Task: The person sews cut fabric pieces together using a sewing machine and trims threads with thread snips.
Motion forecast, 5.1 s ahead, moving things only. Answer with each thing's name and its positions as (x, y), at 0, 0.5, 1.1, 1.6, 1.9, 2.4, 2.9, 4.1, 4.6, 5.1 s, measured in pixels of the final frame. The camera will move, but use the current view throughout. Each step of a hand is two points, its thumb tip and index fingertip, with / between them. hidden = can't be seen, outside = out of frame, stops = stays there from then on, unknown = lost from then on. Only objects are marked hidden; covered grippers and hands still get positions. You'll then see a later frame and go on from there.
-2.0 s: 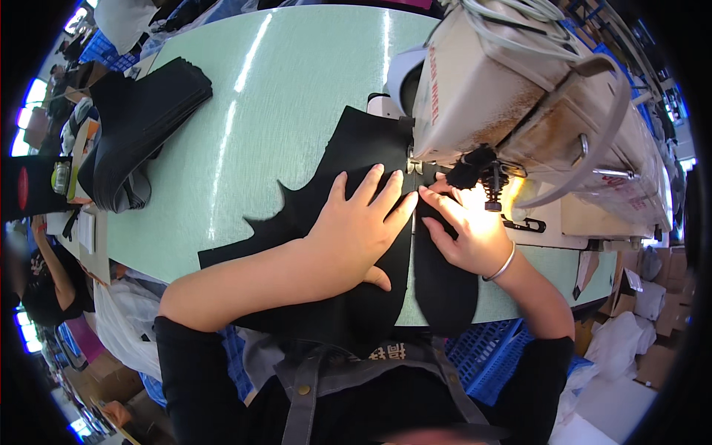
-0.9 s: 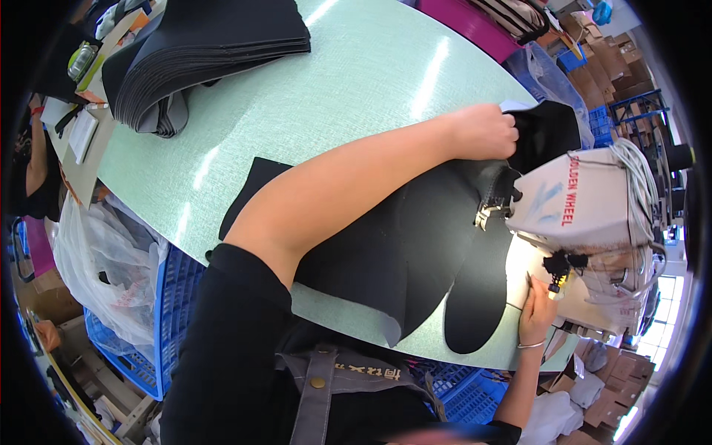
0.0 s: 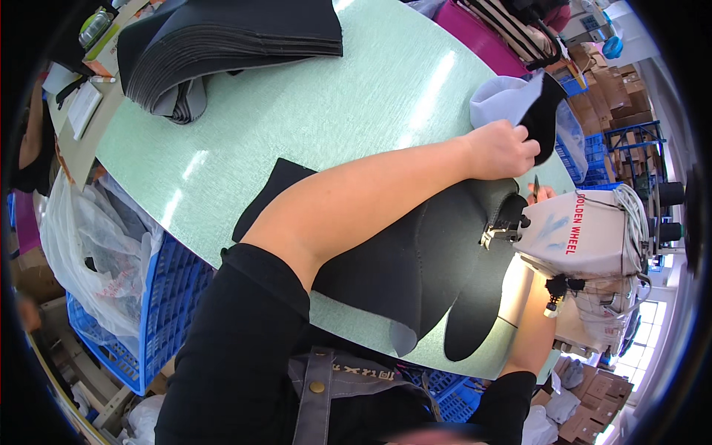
grey sewn boot liner: (518, 108) (485, 100) (349, 322) (326, 235) (324, 292) (314, 276) (314, 305) (301, 320) (403, 364) (585, 409)
black thread snips: (536, 187) (516, 345) (461, 402) (382, 436) outside outside outside outside outside outside
left hand: (514, 161)/(512, 157) (475, 78)/(481, 77) (218, 347)/(343, 325) (270, 339)/(315, 293) (356, 319)/(397, 257) (381, 262)/(413, 221) (379, 290)/(407, 259) (366, 317)/(393, 289) (332, 342)/(358, 315) (373, 344)/(402, 349)
right hand: (534, 196)/(528, 198) (505, 327)/(507, 323) (417, 325)/(439, 304) (411, 350)/(440, 361) (348, 372)/(335, 370) (324, 375)/(304, 373) (429, 400)/(475, 418) (424, 424)/(475, 406) (511, 424)/(512, 413) outside

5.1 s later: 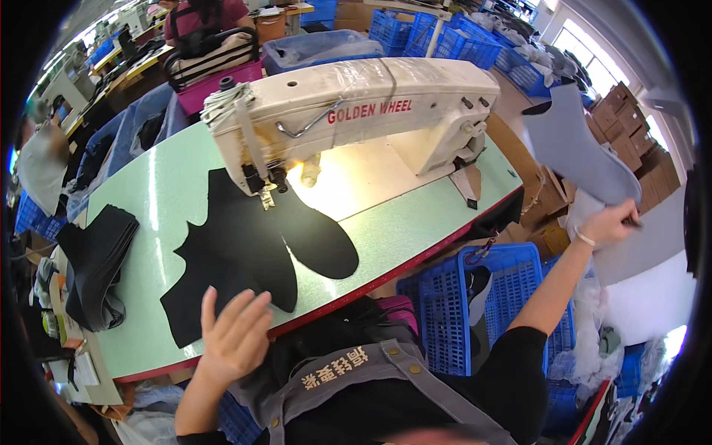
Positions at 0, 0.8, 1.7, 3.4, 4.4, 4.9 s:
black fabric boot panel with sole: (243, 254) (226, 234) (225, 231) (214, 201) (213, 206) (205, 197)
black thread snips: (631, 222) (363, 163) stops
left hand: (256, 327)/(266, 314) (282, 292)/(276, 228) (280, 300)/(284, 288) (271, 236)/(269, 234) (275, 237)/(274, 228) (265, 216)/(257, 215)
right hand: (625, 196)/(622, 194) (319, 242)/(304, 211) (317, 234)/(295, 221) (317, 215)/(297, 206) (307, 216)/(287, 214) (309, 208)/(298, 201)

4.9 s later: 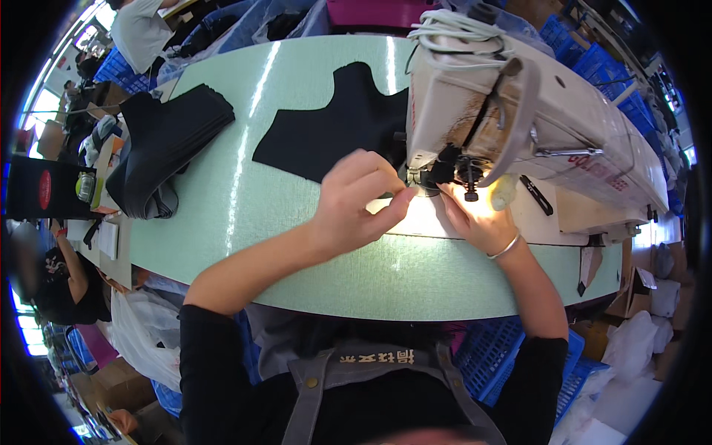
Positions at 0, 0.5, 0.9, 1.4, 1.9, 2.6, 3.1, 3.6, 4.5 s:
black thread snips: (536, 195) (536, 195) (536, 195) (536, 195) (536, 195) (536, 195) (536, 195) (487, 215) (539, 217)
left hand: (410, 193)/(401, 188) (437, 186)/(420, 188) (444, 183)/(429, 195) (421, 262)/(422, 253) (386, 185)/(397, 180) (393, 180)/(398, 176) (395, 208)/(402, 200) (390, 208)/(400, 197) (400, 184)/(399, 184)
right hand: (449, 198)/(443, 186) (444, 192)/(443, 181) (443, 193)/(442, 183) (447, 207)/(420, 193) (424, 182)/(424, 170) (421, 174)/(414, 172) (487, 204)/(491, 199) (481, 224)/(489, 210) (430, 210)/(423, 197)

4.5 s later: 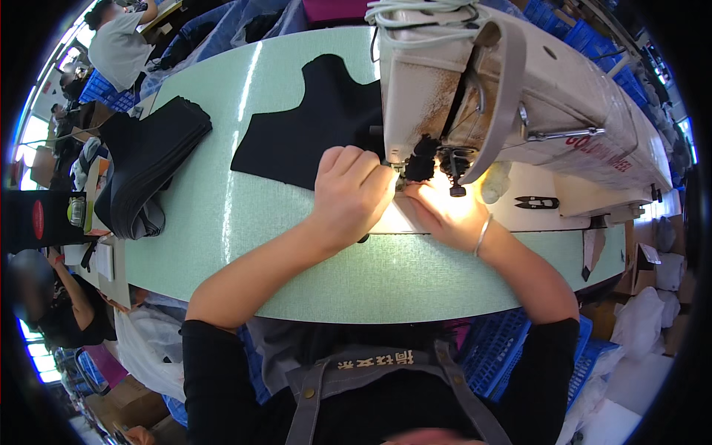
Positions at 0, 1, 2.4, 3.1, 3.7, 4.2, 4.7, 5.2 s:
black fabric boot panel with sole: (317, 128) (319, 125) (316, 125) (324, 118) stops
left hand: (385, 180)/(383, 180) (382, 174)/(373, 182) (382, 185)/(395, 172) (388, 182)/(390, 179) (390, 175)/(384, 179) (389, 175)/(384, 180) (391, 172)/(387, 171) (390, 172)/(390, 165)
right hand: (420, 203)/(411, 191) (426, 207)/(411, 193) (414, 191)/(412, 180) (412, 191)/(405, 186) (431, 181)/(422, 172) (431, 176)/(433, 183) (430, 189)/(423, 184) (404, 181)/(402, 173)

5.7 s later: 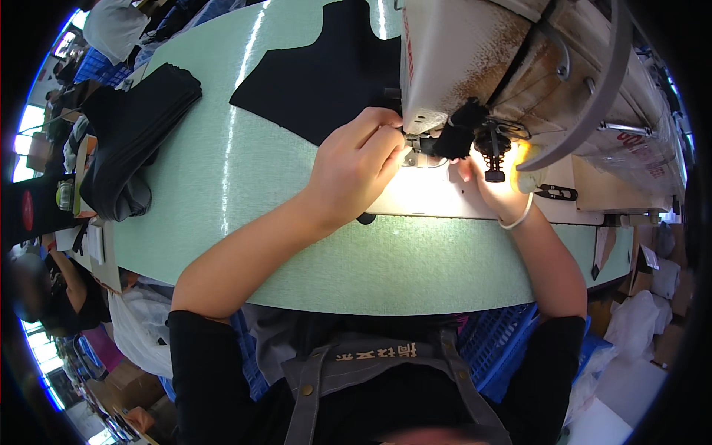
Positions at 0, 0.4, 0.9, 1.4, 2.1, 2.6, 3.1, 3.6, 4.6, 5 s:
black fabric boot panel with sole: (328, 78) (327, 76) (326, 77) (319, 90) (315, 98) (318, 95) (320, 87) (321, 83) (318, 95) (318, 97)
left hand: (401, 151)/(395, 145) (385, 162)/(393, 149) (382, 152)/(385, 151) (376, 171)/(380, 171) (383, 174)/(386, 172) (375, 177)/(372, 175) (374, 170)/(378, 158) (379, 163)/(384, 155) (389, 174)/(384, 176) (389, 173)/(386, 174)
right hand: (458, 159)/(458, 149) (456, 153)/(461, 149) (464, 161)/(458, 142) (472, 168)/(463, 151) (457, 168)/(445, 148) (451, 182)/(433, 159) (442, 172)/(439, 153) (455, 163)/(445, 150) (450, 171)/(433, 155) (450, 179)/(437, 151)

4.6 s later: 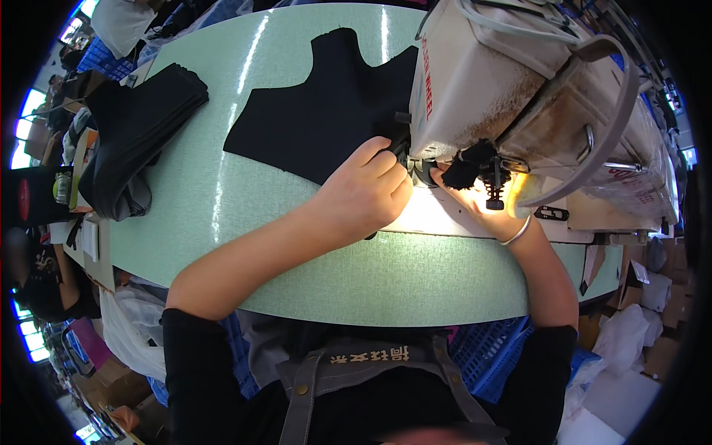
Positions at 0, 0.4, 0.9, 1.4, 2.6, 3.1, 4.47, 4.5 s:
black fabric boot panel with sole: (325, 109) (324, 110) (328, 102) (321, 123) (327, 136) (330, 130) (346, 139) (347, 137)
left hand: (390, 190)/(386, 193) (389, 190)/(387, 190) (388, 180)/(387, 181) (389, 193)/(387, 194) (383, 200)/(379, 203) (378, 203)/(373, 206) (350, 219)/(356, 215) (351, 215)/(361, 211)
right hand: (447, 189)/(432, 173) (447, 197)/(435, 169) (449, 197)/(440, 170) (434, 195)/(419, 165) (453, 194)/(432, 179) (449, 198)/(427, 179) (475, 171)/(455, 171) (476, 159)/(454, 162)

